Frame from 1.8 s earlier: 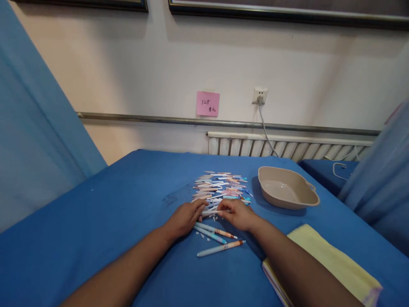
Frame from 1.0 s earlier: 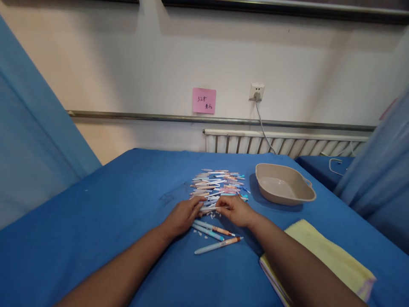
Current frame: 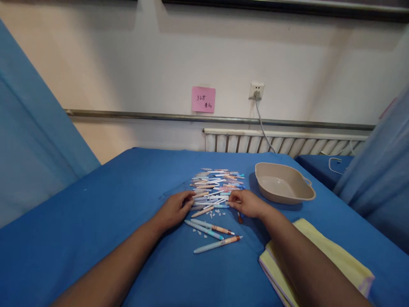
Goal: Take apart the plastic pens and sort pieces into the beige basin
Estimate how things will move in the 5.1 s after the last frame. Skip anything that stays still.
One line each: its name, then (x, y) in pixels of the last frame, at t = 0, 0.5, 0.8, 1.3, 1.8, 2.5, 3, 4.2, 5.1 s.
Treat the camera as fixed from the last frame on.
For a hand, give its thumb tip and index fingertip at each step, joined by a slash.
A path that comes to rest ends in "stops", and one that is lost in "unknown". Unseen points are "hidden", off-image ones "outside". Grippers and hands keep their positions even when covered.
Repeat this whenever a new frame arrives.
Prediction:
light blue pen with orange grip: (213, 227) (213, 227) (213, 227) (213, 227) (213, 227) (205, 220) (208, 207) (210, 203) (211, 205)
left hand: (195, 201)/(198, 196) (193, 206)/(197, 198) (189, 204)/(191, 197) (183, 198)/(183, 192) (202, 192)/(205, 189) (193, 200)/(194, 198) (200, 206)/(201, 211) (197, 203)/(198, 194) (205, 208)/(207, 207)
right hand: (231, 205)/(230, 204) (223, 210)/(222, 208) (224, 209)/(222, 207) (222, 210)/(220, 208) (221, 210)/(219, 211) (220, 221)/(219, 221) (216, 209)/(217, 212) (222, 205)/(223, 205) (218, 208)/(220, 207)

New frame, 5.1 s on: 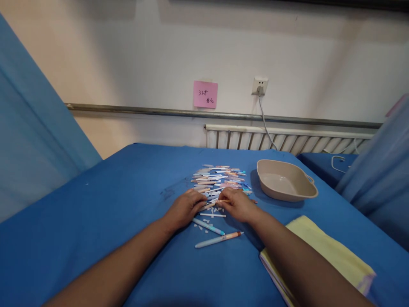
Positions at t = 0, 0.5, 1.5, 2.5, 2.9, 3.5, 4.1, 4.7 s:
light blue pen with turquoise grip: (208, 226) (208, 226) (208, 226) (208, 226) (208, 226) (208, 226) (209, 226) (212, 206)
right hand: (219, 204)/(221, 203) (218, 206)/(219, 205) (220, 202)/(222, 203) (222, 199)/(223, 201) (220, 203)/(220, 203) (221, 203)/(222, 203) (216, 220)/(215, 216) (219, 207)/(218, 207)

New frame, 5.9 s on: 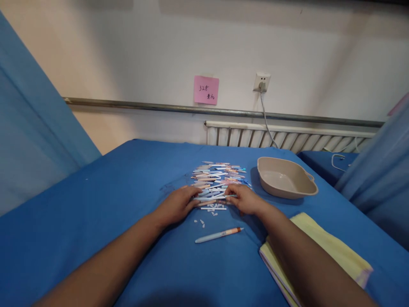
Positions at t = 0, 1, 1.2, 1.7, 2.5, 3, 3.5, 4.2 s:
light blue pen with orange grip: (219, 235) (219, 235) (219, 235) (217, 235) (214, 203) stops
left hand: (200, 202)/(204, 196) (189, 198)/(192, 194) (194, 201)/(195, 198) (197, 208)/(198, 204) (205, 204)/(207, 203) (204, 203)/(208, 194) (203, 206)/(207, 198) (205, 207)/(208, 202)
right hand: (227, 199)/(226, 198) (222, 205)/(219, 203) (222, 204)/(220, 202) (221, 241)/(218, 230) (216, 205)/(219, 206) (217, 204)/(219, 204) (221, 201)/(222, 201) (222, 201)/(222, 201)

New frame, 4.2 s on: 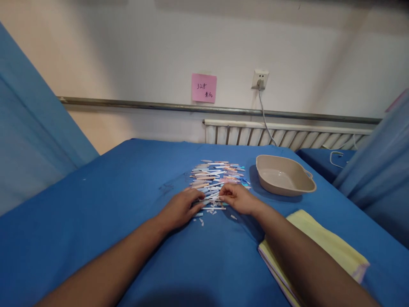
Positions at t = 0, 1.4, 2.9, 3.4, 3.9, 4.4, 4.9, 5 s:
left hand: (204, 205)/(207, 201) (203, 204)/(203, 206) (193, 182)/(193, 177) (200, 137)/(199, 147) (158, 120)/(177, 151) (165, 122)/(182, 153) (172, 122)/(186, 154) (175, 122)/(187, 154)
right hand: (221, 199)/(221, 199) (226, 199)/(228, 200) (237, 175)/(236, 176) (335, 112)/(276, 133) (292, 127)/(267, 148) (289, 127)/(264, 149) stops

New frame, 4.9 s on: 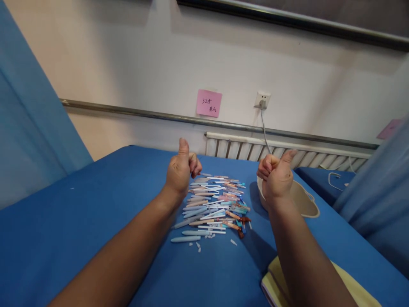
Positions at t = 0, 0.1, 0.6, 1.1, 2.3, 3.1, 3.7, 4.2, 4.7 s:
thin white pen refill: hidden hidden hidden hidden hidden hidden (215, 230) (218, 221) (221, 215)
left hand: (182, 139)/(192, 171) (185, 140)/(193, 171) (193, 141)/(198, 172) (202, 145)/(204, 175) (197, 219)/(193, 222) (201, 238)/(203, 236) (198, 234)/(200, 232) (189, 210)/(191, 209) (191, 205)/(193, 206)
right hand: (297, 151)/(272, 172) (298, 151)/(271, 172) (295, 150)/(270, 171) (275, 155)/(252, 171) (234, 225)/(232, 224) (227, 236)/(224, 237) (224, 233)/(222, 235) (226, 225)/(226, 229) (227, 219)/(227, 225)

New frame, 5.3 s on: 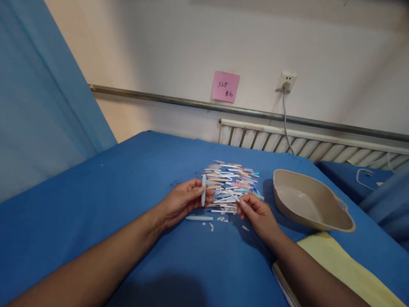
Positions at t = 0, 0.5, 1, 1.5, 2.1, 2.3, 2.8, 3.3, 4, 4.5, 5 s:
light blue pen barrel: (204, 190) (203, 189) (204, 187) (203, 190) (196, 200) (197, 199) (196, 185) (197, 187) (210, 208) (224, 219) (211, 184)
thin white pen refill: (234, 196) (235, 194) (234, 197) (236, 196) (235, 197) (235, 196) (229, 201) (229, 202) (228, 209) hidden hidden
left hand: (207, 188)/(206, 187) (207, 187)/(207, 187) (205, 190)/(205, 187) (201, 193)/(205, 191) (199, 207)/(203, 206) (200, 205)/(202, 205) (203, 188)/(203, 187) (204, 189)/(203, 188) (219, 215)/(217, 212) (227, 226)/(227, 230) (212, 194)/(214, 192)
right hand: (240, 202)/(239, 208) (241, 200)/(240, 206) (240, 203)/(239, 208) (241, 201)/(240, 206) (241, 202)/(240, 207) (241, 202)/(239, 207) (237, 206)/(236, 210) (237, 206)/(236, 210) (235, 210)/(232, 213) (235, 215)/(227, 205) (250, 197)/(247, 198)

